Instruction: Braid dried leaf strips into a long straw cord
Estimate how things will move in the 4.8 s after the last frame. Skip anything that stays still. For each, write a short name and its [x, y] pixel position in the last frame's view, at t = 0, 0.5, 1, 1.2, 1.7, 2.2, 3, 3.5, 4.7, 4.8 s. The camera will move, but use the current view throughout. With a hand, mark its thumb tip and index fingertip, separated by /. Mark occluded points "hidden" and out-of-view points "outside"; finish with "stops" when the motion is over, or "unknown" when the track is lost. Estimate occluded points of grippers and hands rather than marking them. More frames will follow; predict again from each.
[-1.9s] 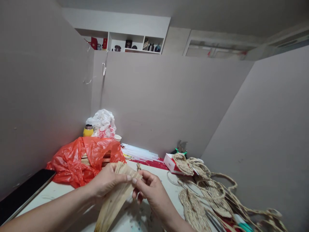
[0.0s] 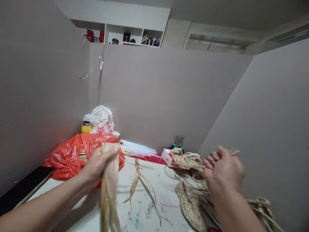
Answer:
wide dried leaf: [110, 180] [119, 193] [123, 191] [123, 191] [124, 194] [94, 147] [86, 157] stops
narrow dried leaf strip: [200, 167] [132, 194] [137, 198] [137, 197] [140, 202] [158, 172] [141, 216] [140, 221] [120, 193] [119, 191]
tapered dried leaf strip: hidden hidden hidden hidden hidden [158, 160] [128, 214] [122, 214] [150, 210] [126, 230]
left hand: [121, 150]/[119, 152] [132, 169]/[134, 172] [135, 174]/[137, 172] [134, 173]/[137, 170] [136, 176]/[136, 179] [99, 127]/[97, 132] [124, 165]/[121, 176] [128, 173]/[130, 181] [123, 169]/[118, 175] [127, 167]/[121, 173]
right hand: [214, 142]/[224, 153] [126, 176]/[130, 178] [131, 174]/[136, 179] [131, 174]/[138, 178] [133, 175]/[140, 181] [170, 150]/[175, 156] [123, 183]/[128, 185] [126, 174]/[127, 186] [139, 183]/[138, 189] [135, 186]/[134, 188]

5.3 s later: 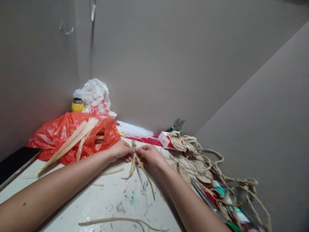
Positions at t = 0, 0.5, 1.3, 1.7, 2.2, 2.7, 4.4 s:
left hand: [139, 151]/[135, 155] [137, 151]/[136, 152] [141, 150]/[137, 150] stops
right hand: [133, 149]/[138, 154] [137, 150]/[138, 153] [138, 152]/[139, 150] [138, 153]/[139, 150] [137, 148]/[141, 153] [136, 150]/[139, 155] [135, 151]/[140, 156]

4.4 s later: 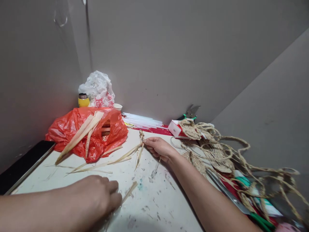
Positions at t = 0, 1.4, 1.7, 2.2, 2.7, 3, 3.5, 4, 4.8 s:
tapered dried leaf strip: hidden [117, 169] [113, 171] [113, 173] [129, 171] [128, 173] [125, 175] hidden hidden

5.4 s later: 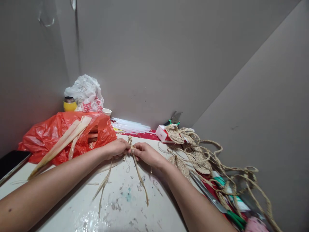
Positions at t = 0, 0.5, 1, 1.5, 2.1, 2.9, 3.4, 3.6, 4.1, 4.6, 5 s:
left hand: [132, 148]/[129, 152] [133, 149]/[130, 153] [134, 151]/[128, 152] [134, 149]/[132, 151] [134, 150]/[132, 153] [133, 155]/[135, 159] [130, 147]/[129, 152] [130, 146]/[131, 149] [131, 149]/[130, 153] [132, 152]/[129, 155] [132, 151]/[128, 153]
right hand: [129, 151]/[135, 156] [137, 152]/[138, 157] [127, 163]/[132, 169] [135, 141]/[133, 149] [131, 144]/[132, 152] [130, 149]/[133, 153] [131, 150]/[134, 152] [131, 149]/[133, 152] [132, 151]/[134, 155] [131, 155]/[137, 158] [132, 156]/[133, 163]

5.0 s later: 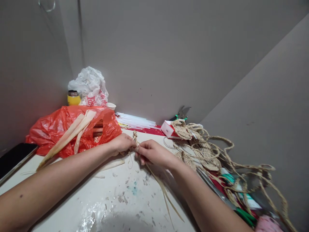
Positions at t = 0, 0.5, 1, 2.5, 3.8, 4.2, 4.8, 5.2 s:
left hand: [137, 145]/[133, 147] [140, 144]/[133, 144] [140, 145]/[135, 146] [135, 139]/[135, 143] [138, 147]/[134, 150] [138, 147]/[133, 148] [140, 146]/[133, 147] [136, 149]/[136, 152]
right hand: [137, 151]/[139, 158] [141, 139]/[146, 148] [136, 142]/[141, 149] [138, 143]/[141, 145] [141, 151]/[142, 158] [132, 160]/[138, 168] [134, 143]/[139, 153] [136, 147]/[142, 153]

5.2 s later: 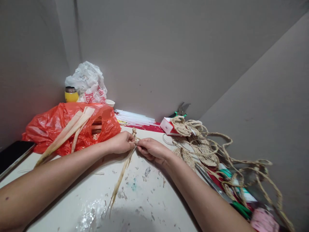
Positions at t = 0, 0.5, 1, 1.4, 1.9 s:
right hand: [136, 144]/[141, 150] [136, 143]/[142, 146] [137, 145]/[136, 148] [136, 146]/[137, 151] [135, 149]/[137, 154]

